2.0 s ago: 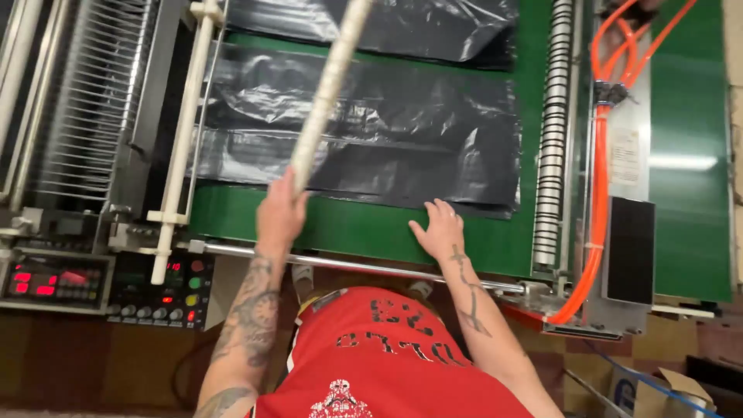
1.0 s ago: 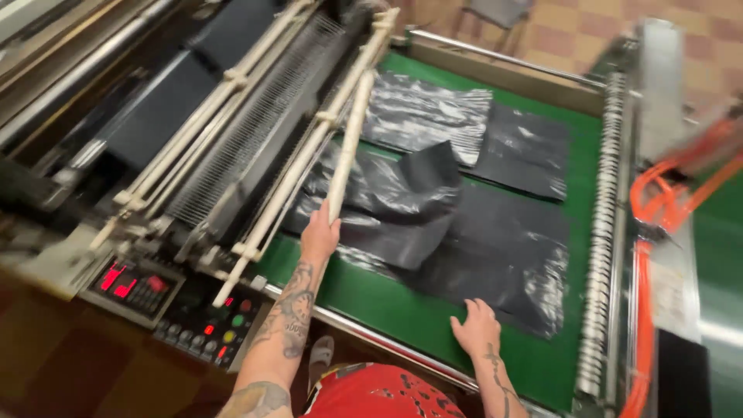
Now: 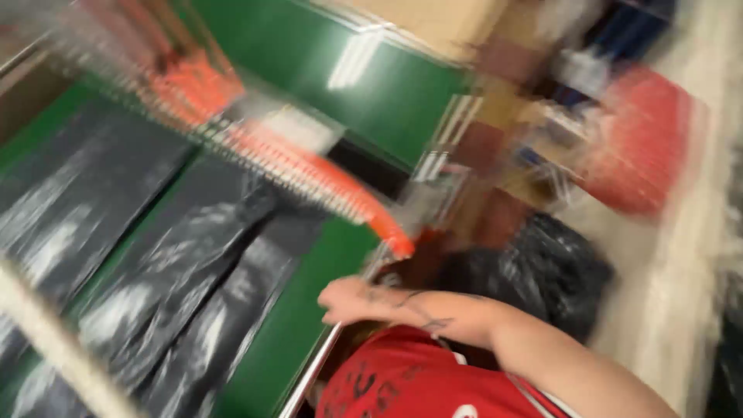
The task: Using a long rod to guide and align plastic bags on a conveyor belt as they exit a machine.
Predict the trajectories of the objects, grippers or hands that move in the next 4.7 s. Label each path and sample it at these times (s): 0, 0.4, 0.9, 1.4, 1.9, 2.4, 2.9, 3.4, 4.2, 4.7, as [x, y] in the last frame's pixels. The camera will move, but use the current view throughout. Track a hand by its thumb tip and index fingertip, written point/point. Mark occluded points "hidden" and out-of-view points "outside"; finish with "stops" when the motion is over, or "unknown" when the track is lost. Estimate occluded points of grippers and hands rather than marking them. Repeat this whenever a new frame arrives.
long white wrapped rod: [58, 346] outside [155, 275] [170, 343] outside [86, 353] [181, 267] outside [142, 295] [116, 373]
left hand: [153, 370]/[109, 366] [106, 417]/outside [157, 300]/[116, 318] [238, 416]/[202, 413] outside [118, 355]/[84, 370] [204, 291]/[176, 284] outside [156, 297]/[141, 301] outside
right hand: [324, 321]/[332, 310] [281, 299]/[271, 275] [271, 327]/[275, 315] [261, 300]/[247, 273] [302, 288]/[296, 268] [313, 308]/[315, 293] [318, 311]/[326, 298] [272, 294]/[267, 278] [301, 327]/[323, 317] [305, 319]/[325, 304]

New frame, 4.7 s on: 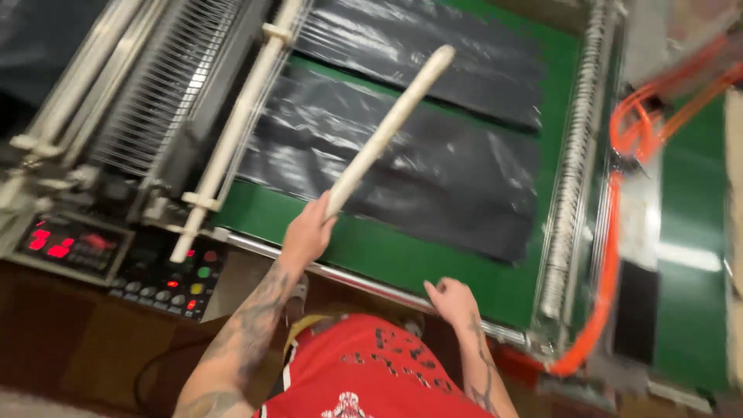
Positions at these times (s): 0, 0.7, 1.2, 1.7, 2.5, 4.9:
long white wrapped rod: [374, 149] [265, 105] [229, 100] [204, 142] [270, 122] [289, 160]
left hand: [333, 220]/[327, 193] [269, 164]/[245, 140] [225, 154]/[222, 129] [229, 220]/[222, 213] [268, 217]/[255, 206] [271, 215]/[264, 196]
right hand: [424, 284]/[437, 299] [429, 255]/[443, 242] [428, 252]/[435, 249] [411, 249]/[411, 237] [383, 264]/[390, 258] [429, 273]/[442, 264]

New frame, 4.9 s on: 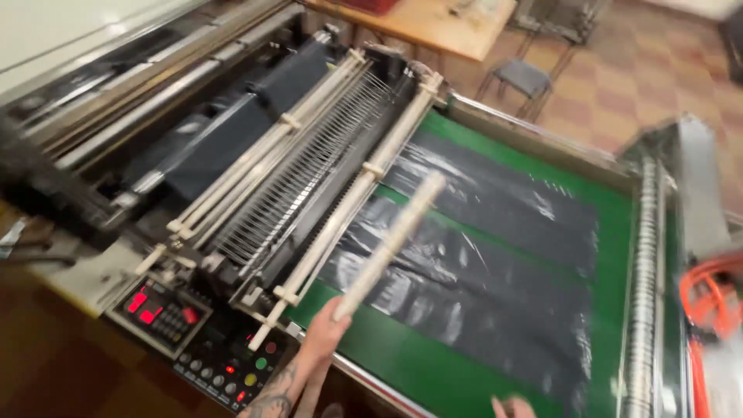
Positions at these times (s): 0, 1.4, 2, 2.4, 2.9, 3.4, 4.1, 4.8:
long white wrapped rod: [371, 269] [455, 263] [371, 190] [436, 229] [516, 277] [363, 254] [456, 255] [447, 281]
left hand: [347, 317]/[342, 297] [424, 305]/[426, 273] [359, 266]/[349, 257] unknown
right hand: [493, 412]/[507, 404] [495, 378]/[505, 372] [486, 385]/[498, 371] [485, 403]/[498, 392] [492, 400]/[502, 392] [483, 388]/[497, 374] [496, 388]/[497, 384] [491, 398]/[503, 384]

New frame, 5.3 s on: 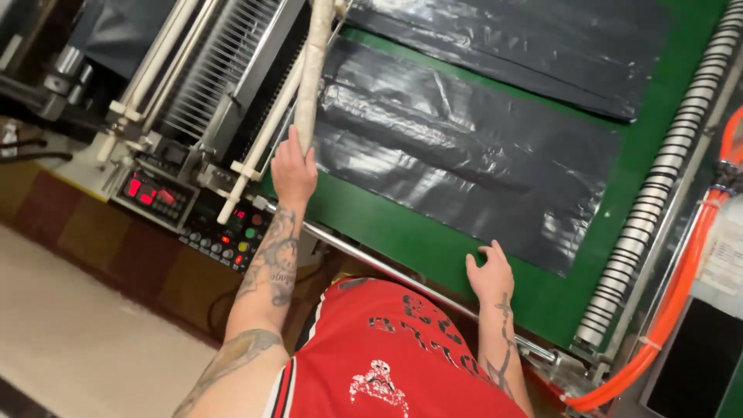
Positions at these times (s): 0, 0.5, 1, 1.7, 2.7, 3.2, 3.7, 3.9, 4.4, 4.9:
long white wrapped rod: [308, 102] [451, 116] [487, 143] [303, 68] [480, 152] [487, 135] [493, 121] [496, 116] [433, 157] [328, 100]
left hand: [313, 148]/[293, 125] [449, 133]/[440, 114] [464, 159]/[463, 144] [302, 149]/[282, 131] [425, 185]/[424, 164] unknown
right hand: [468, 257]/[479, 250] [471, 253]/[476, 254] [462, 249]/[470, 248] [458, 246]/[471, 239] [465, 253]/[471, 242] [463, 260]/[478, 244] [460, 291]/[465, 310] [471, 290]/[471, 306] [463, 285]/[467, 317] [456, 285]/[470, 320]

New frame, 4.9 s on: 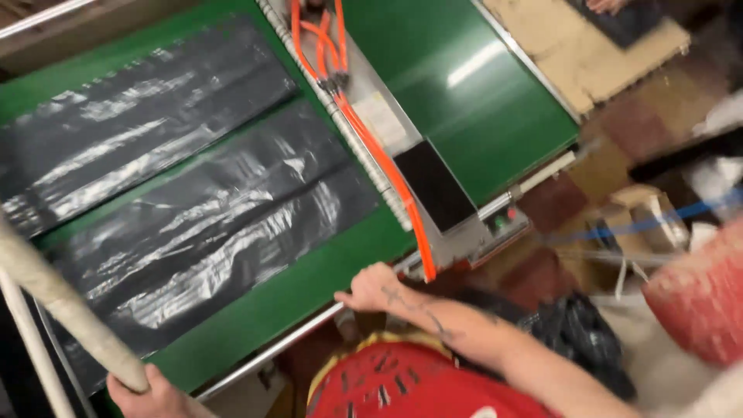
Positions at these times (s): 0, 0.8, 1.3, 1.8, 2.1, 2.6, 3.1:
long white wrapped rod: [75, 316] [273, 170] [193, 220] outside [64, 280] [276, 149] [195, 186]
left hand: [152, 368]/[113, 373] [275, 169]/[268, 169] [190, 275]/[173, 261] outside [116, 300]/[81, 302] [295, 172]/[273, 161] [212, 208]/[209, 206]
right hand: [334, 299]/[372, 303] [337, 301]/[364, 303] [343, 304]/[369, 305] [346, 299]/[370, 300] [343, 304]/[368, 304] [333, 300]/[355, 303] [340, 298]/[361, 299]

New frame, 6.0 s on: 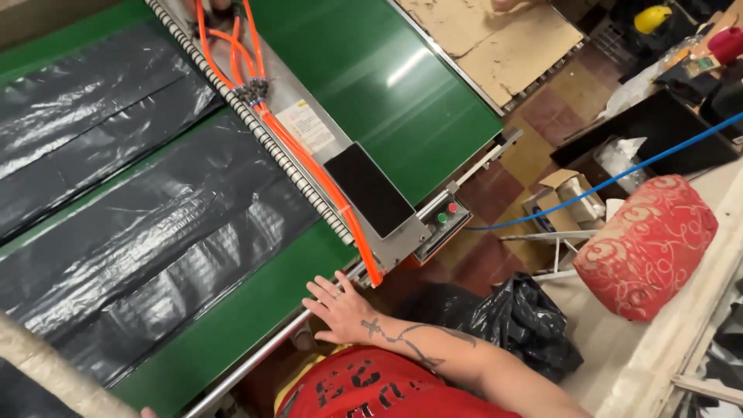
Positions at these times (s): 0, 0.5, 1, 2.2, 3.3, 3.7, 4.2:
long white wrapped rod: hidden hidden [83, 350] [193, 177] [164, 295] outside [107, 210]
right hand: [315, 338]/[305, 299] [314, 335]/[305, 300] [330, 368]/[312, 326] [320, 316]/[324, 305] [264, 311]/[275, 291] [287, 314]/[316, 300] [292, 312]/[315, 303]

